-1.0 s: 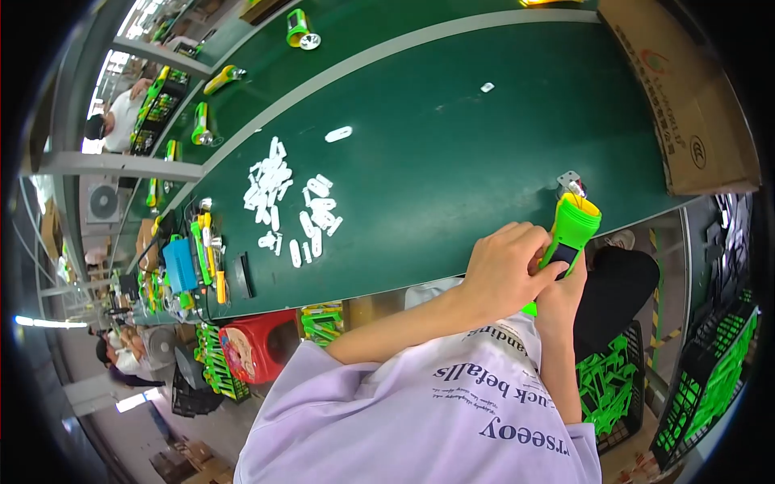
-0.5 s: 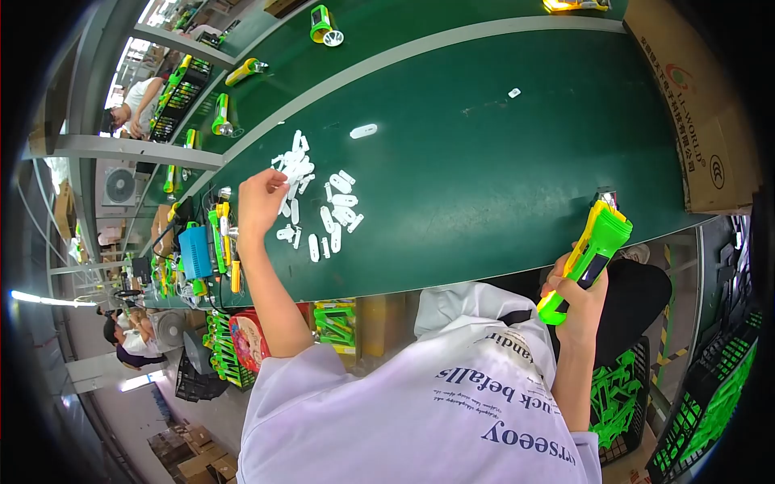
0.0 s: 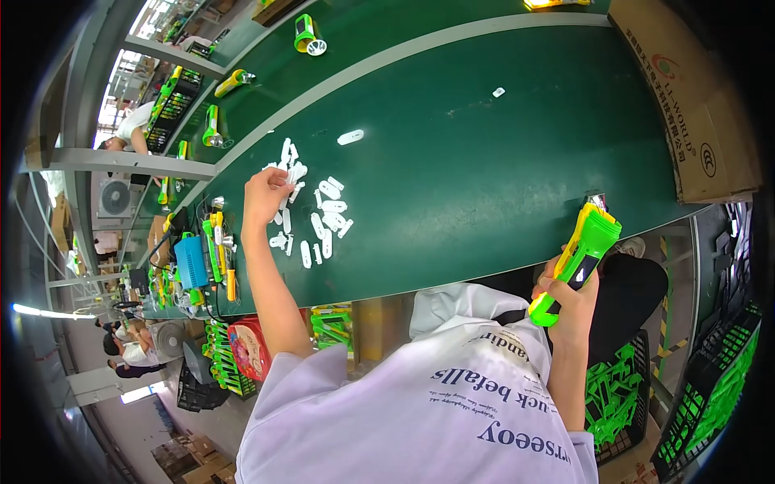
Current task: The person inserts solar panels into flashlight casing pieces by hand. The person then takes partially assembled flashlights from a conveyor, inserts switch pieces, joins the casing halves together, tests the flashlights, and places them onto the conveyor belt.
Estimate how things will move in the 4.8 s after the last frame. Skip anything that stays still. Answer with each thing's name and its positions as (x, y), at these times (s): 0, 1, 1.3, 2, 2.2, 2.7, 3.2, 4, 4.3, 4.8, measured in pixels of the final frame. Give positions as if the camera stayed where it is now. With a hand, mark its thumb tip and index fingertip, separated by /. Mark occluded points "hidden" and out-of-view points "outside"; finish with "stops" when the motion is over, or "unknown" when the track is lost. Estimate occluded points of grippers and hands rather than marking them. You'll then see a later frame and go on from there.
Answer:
green and yellow flashlight: (576, 263) (577, 277) (581, 276) (570, 277) (567, 267) (566, 261) (567, 268) (548, 278) (548, 275) (539, 250)
long white oval plastic piece: (291, 178) (572, 263) (572, 268) (561, 267) (560, 261) hidden hidden hidden hidden hidden
left hand: (288, 187)/(282, 176) (568, 280)/(575, 242) (565, 286)/(575, 252) (565, 271)/(562, 249) (575, 264)/(559, 254) (596, 276)/(575, 243) (596, 282)/(580, 254) (580, 287)/(579, 266) (585, 278)/(576, 259) (562, 232)/(550, 221)
right hand: (545, 284)/(562, 247) (539, 300)/(558, 255) (544, 300)/(564, 257) (540, 302)/(555, 252) (534, 290)/(554, 247) (523, 289)/(557, 273) (525, 290)/(560, 272) (545, 277)/(569, 263) (535, 288)/(559, 279) (536, 283)/(574, 246)

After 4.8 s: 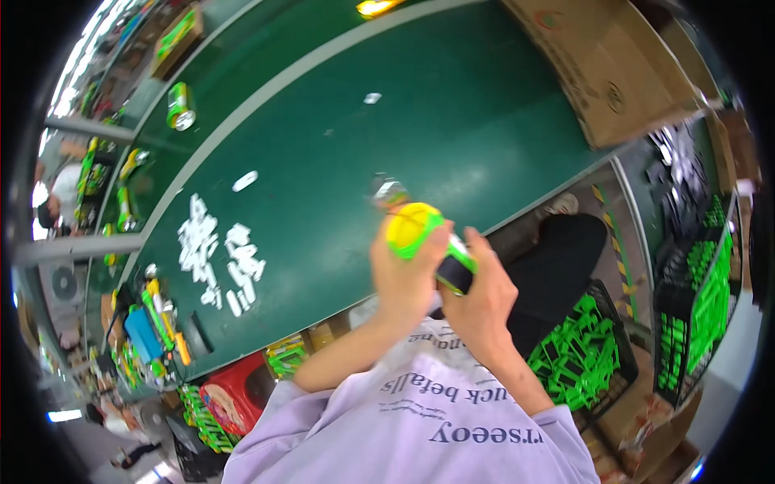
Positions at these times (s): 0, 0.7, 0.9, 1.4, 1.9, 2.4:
green and yellow flashlight: (430, 246) (429, 272) (455, 257) (470, 256) (511, 265) (547, 276)
long white oval plastic piece: hidden hidden hidden hidden (532, 266) (563, 279)
small white switch piece: (372, 98) (372, 98) (372, 98) (372, 98) (372, 98) (340, 100)
left hand: (438, 224)/(433, 215) (379, 200)/(382, 183) (247, 204)/(249, 197) (214, 250)/(208, 247) (373, 111)/(361, 102) (345, 100)/(328, 101)
right hand: (446, 276)/(470, 231) (436, 302)/(413, 286) (441, 285)/(432, 263) (464, 293)/(449, 272) (491, 304)/(480, 278) (533, 319)/(517, 295)

